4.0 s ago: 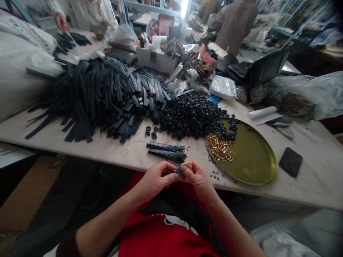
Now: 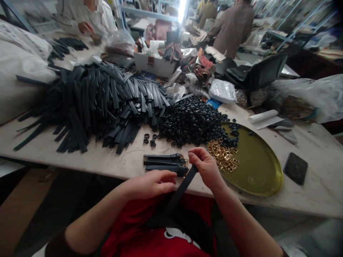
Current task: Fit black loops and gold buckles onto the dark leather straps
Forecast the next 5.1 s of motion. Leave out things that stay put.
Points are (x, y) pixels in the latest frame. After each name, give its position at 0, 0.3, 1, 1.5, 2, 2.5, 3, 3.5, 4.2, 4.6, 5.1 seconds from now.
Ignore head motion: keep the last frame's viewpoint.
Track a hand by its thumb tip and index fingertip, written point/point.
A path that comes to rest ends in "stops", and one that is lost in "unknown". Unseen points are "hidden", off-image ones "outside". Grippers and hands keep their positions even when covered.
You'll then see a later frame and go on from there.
dark leather strap: (178, 194) (169, 186) (173, 177) (175, 183) (178, 173) (177, 186) (182, 186) (188, 172) (181, 176) (178, 195) (178, 189)
small black loop: hidden hidden (196, 157) (196, 177) (190, 169) (183, 183) hidden hidden hidden hidden hidden
gold buckle: hidden hidden hidden hidden hidden hidden hidden (223, 156) (195, 173) (184, 192) (183, 187)
left hand: (176, 191)/(183, 184) (180, 172)/(183, 175) (175, 184)/(183, 174) (175, 184)/(175, 191) (178, 175)/(177, 182) (178, 185)/(174, 196) (187, 189)/(184, 194) (192, 174)/(190, 180) (184, 179)/(186, 184) (184, 198)/(186, 200) (184, 190)/(182, 194)
right hand: (186, 156)/(186, 156) (197, 146)/(195, 146) (196, 159)/(194, 156) (198, 174)/(195, 176) (192, 169)/(193, 169) (188, 184)/(187, 178) (207, 178)/(206, 169) (221, 160)/(220, 161) (197, 174)/(195, 169) (186, 196)/(184, 188) (189, 184)/(187, 187)

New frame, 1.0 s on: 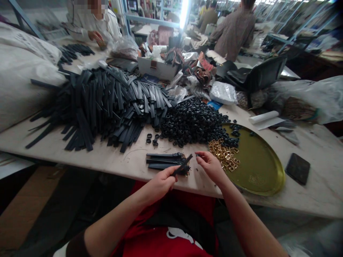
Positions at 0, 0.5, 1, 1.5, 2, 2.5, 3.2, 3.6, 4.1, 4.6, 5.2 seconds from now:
dark leather strap: (175, 173) (177, 179) (179, 169) (179, 181) (183, 181) (189, 169) (183, 172) (180, 189) (179, 184) (179, 184) (182, 193)
small black loop: (197, 155) (197, 173) (191, 166) (185, 179) hidden hidden hidden hidden hidden hidden hidden
gold buckle: hidden hidden hidden hidden hidden (224, 155) (195, 169) (185, 187) (184, 182) (184, 182) (183, 194)
left hand: (177, 180)/(184, 170) (177, 179)/(176, 187) (180, 172)/(178, 179) (179, 181)/(176, 191) (188, 184)/(186, 189) (193, 171)/(191, 176) (185, 174)/(187, 180) (186, 192)/(188, 194) (185, 185)/(183, 190) (184, 185)/(184, 190) (185, 196)/(183, 201)
right hand: (197, 157)/(195, 154) (199, 170)/(196, 173) (193, 166)/(194, 166) (189, 180)/(188, 175) (208, 175)/(206, 166) (221, 157)/(220, 159) (198, 170)/(196, 166) (188, 190)/(185, 184) (190, 180)/(188, 183) (191, 179)/(190, 181) (190, 192)/(190, 192)

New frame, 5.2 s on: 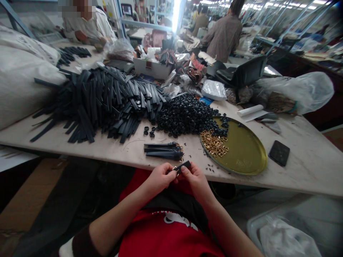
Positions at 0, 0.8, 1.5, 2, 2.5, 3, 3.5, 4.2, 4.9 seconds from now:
dark leather strap: (176, 170) (174, 153) (174, 148) (173, 154) (171, 155) (172, 154) (171, 163) (170, 166) (172, 166)
gold buckle: (176, 171) (175, 156) (175, 152) (175, 154) (175, 156) (175, 158) (174, 164) hidden hidden
small black loop: hidden hidden (198, 129) (192, 145) (182, 154) (179, 156) (178, 165) (175, 167) (174, 170)
left hand: (178, 171)/(176, 177) (179, 158)/(172, 162) (175, 151)/(175, 155) (177, 155)/(176, 160) (174, 157)/(173, 162) (175, 159)/(179, 154) (175, 164)/(172, 161) (174, 170)/(175, 168) (175, 172)/(178, 166)
right hand: (181, 167)/(182, 170) (177, 156)/(179, 158) (199, 132)/(197, 134) (192, 145)/(191, 144) (184, 153)/(185, 157) (180, 154)/(179, 153) (180, 161)/(175, 163) (178, 163)/(178, 161) (177, 170)/(175, 170)

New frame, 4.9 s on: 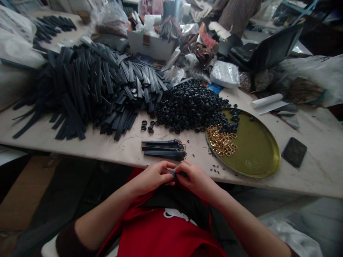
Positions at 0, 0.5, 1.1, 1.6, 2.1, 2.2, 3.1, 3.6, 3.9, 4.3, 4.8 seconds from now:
dark leather strap: (173, 173) (174, 183) (173, 181) (168, 155) (160, 155) stops
small black loop: (175, 175) (175, 182) (176, 180) (173, 155) hidden hidden hidden hidden hidden hidden hidden
dark leather strap: hidden hidden hidden hidden hidden hidden (178, 172) (167, 167) (164, 160) (165, 161) (166, 180)
small black loop: hidden hidden hidden hidden hidden hidden hidden hidden hidden (197, 114) (197, 129)
left hand: (175, 178)/(179, 170) (175, 185)/(179, 177) (174, 182)/(177, 173) (173, 158)/(171, 163) (125, 109)/(123, 106) (125, 102)/(124, 100) (164, 172)/(170, 166) (169, 145)/(166, 146) (167, 141)/(164, 142) (170, 144)/(166, 144) (174, 159)/(177, 154)
right hand: (179, 176)/(176, 176) (178, 185)/(176, 182) (179, 182)/(178, 181) (176, 156)/(175, 155) (174, 147)/(172, 143) (174, 148)/(172, 144) (176, 160)/(175, 163) (197, 126)/(197, 129) (205, 111)/(205, 109) (197, 114)/(198, 114) (199, 130)/(196, 127)

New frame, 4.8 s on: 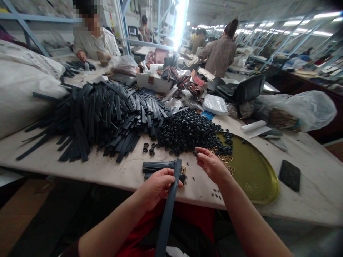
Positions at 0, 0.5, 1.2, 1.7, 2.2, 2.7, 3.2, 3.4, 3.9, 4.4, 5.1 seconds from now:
dark leather strap: (169, 205) (174, 173) (176, 183) (186, 193) (181, 174) (180, 172) (176, 186) (177, 189) (179, 193) (179, 196) (181, 204)
small black loop: (196, 152) (184, 167) (184, 181) (188, 192) hidden hidden hidden hidden hidden hidden hidden
gold buckle: hidden hidden hidden hidden (211, 154) (193, 172) (189, 189) (188, 192) (185, 193) (183, 194) (181, 203)
left hand: (177, 182)/(179, 178) (177, 172)/(174, 177) (180, 184)/(175, 191) (187, 193)/(186, 184) (182, 174)/(182, 181) (191, 174)/(190, 176) (188, 191)/(189, 191) (185, 191)/(185, 195) (185, 194)/(185, 202) (186, 198)/(182, 204) (185, 205)/(182, 214)
right hand: (198, 154)/(195, 150) (187, 164)/(183, 165) (187, 183)/(186, 177) (186, 200)/(185, 180) (212, 155)/(211, 156) (194, 176)/(190, 172) (188, 195)/(186, 183) (190, 190)/(188, 186) (188, 188)/(187, 188) (188, 190)/(185, 195) (188, 199)/(188, 205)

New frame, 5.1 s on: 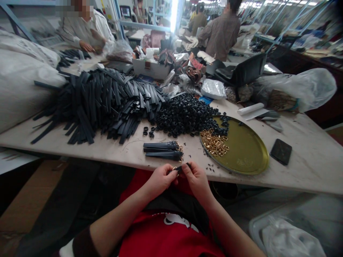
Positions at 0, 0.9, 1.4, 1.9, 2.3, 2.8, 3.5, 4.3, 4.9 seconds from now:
dark leather strap: (176, 170) (177, 154) (175, 150) (175, 156) (172, 160) (172, 160) (172, 168) (174, 178) (174, 174)
gold buckle: (176, 169) (176, 153) (175, 150) (175, 154) (175, 157) (175, 161) (176, 167) hidden hidden
small black loop: hidden hidden (197, 130) (193, 142) (184, 155) (179, 158) (179, 169) (179, 178) (177, 174)
left hand: (180, 170)/(177, 178) (181, 155)/(175, 160) (179, 150)/(179, 155) (180, 154)/(180, 159) (177, 161)/(179, 164) (174, 162)/(179, 155) (179, 169)/(175, 168) (178, 181)/(183, 176) (177, 177)/(175, 184)
right hand: (182, 165)/(182, 171) (179, 154)/(181, 157) (198, 132)/(197, 133) (192, 144)/(192, 142) (184, 155)/(187, 158) (180, 156)/(181, 156) (182, 168)/(180, 170) (182, 178)/(182, 175) (182, 174)/(180, 173)

